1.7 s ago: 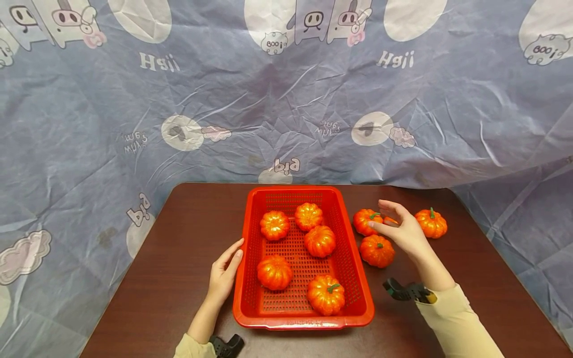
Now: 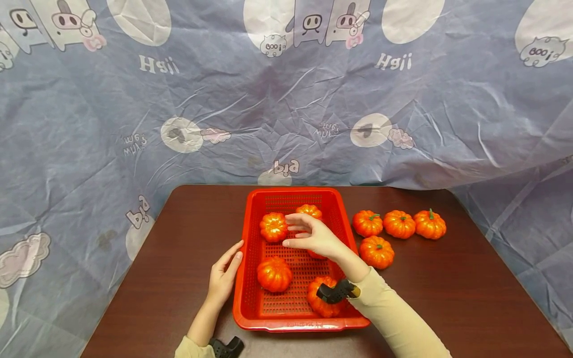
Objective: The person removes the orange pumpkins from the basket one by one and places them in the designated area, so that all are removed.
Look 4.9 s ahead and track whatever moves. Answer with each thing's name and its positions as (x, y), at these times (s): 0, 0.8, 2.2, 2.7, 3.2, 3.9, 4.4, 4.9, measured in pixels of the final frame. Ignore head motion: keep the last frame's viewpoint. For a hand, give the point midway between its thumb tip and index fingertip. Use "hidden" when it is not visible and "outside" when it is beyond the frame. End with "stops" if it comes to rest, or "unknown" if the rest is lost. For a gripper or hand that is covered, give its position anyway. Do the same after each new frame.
orange pumpkin: (275, 274) (275, 274) (276, 265) (285, 238) (316, 227) (389, 216) (417, 232) (420, 245)
right hand: (291, 230) (275, 259) (281, 258) (292, 231) (326, 219) (400, 210) (434, 231) (434, 244)

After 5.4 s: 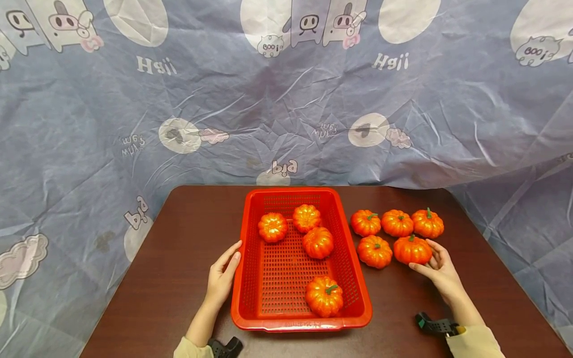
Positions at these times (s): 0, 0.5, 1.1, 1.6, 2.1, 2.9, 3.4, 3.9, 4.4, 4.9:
right hand: (425, 252) (427, 254) (424, 251) (425, 242) (415, 216) (373, 200) (341, 203) (319, 213) (315, 224) (315, 231)

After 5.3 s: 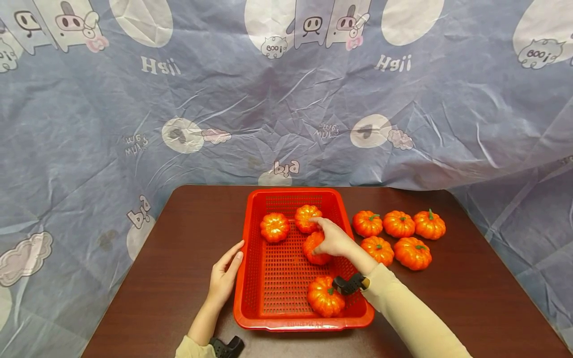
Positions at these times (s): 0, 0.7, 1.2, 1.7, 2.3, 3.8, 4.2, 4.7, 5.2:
orange pumpkin: (318, 249) (319, 249) (316, 251) (314, 235) (351, 219) (458, 241) (454, 250) (453, 254) (450, 253)
right hand: (318, 237) (317, 244) (315, 245) (316, 229) (355, 212) (466, 238) (466, 248) (464, 253) (464, 256)

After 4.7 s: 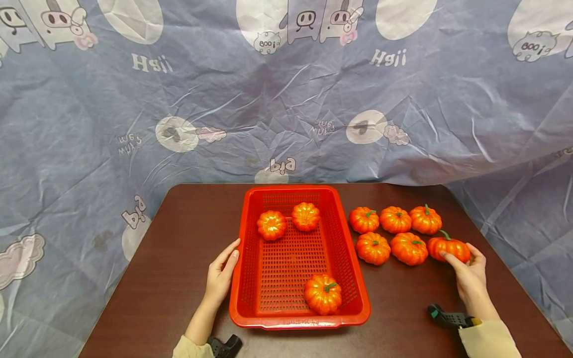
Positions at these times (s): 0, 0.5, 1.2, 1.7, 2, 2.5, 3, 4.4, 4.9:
right hand: (460, 248) (460, 250) (458, 245) (454, 221) (434, 204) (386, 207) (353, 241) (332, 286) (333, 286)

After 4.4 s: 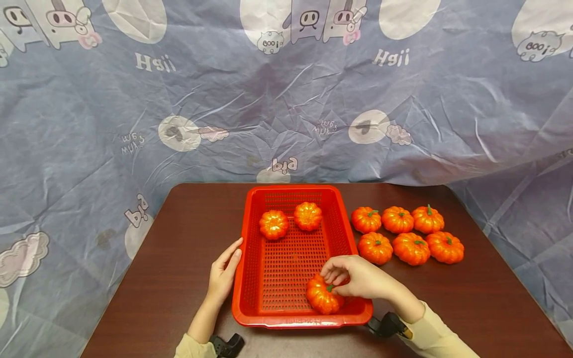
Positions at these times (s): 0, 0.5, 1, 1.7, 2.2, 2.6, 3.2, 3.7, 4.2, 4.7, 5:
orange pumpkin: (325, 294) (325, 294) (327, 293) (328, 288) (331, 274) (346, 265) (381, 264) (391, 275) (386, 283) (383, 285) (384, 280)
right hand: (334, 286) (335, 285) (339, 282) (336, 274) (348, 259) (369, 251) (410, 256) (418, 266) (407, 277) (404, 279) (409, 267)

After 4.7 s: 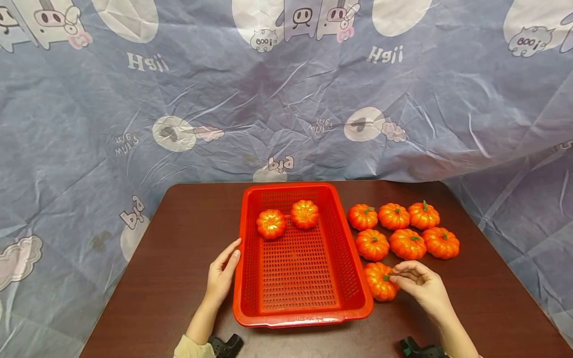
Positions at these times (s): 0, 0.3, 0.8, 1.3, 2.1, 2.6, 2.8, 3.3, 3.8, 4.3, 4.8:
orange pumpkin: (270, 224) (270, 224) (270, 224) (270, 224) (270, 224) (270, 224) (270, 224) (270, 224) (270, 224) (270, 224) (269, 209)
right hand: (401, 274) (406, 263) (398, 224) (360, 195) (316, 184) (301, 194) (293, 201) (281, 214) (278, 221) (278, 222) (278, 207)

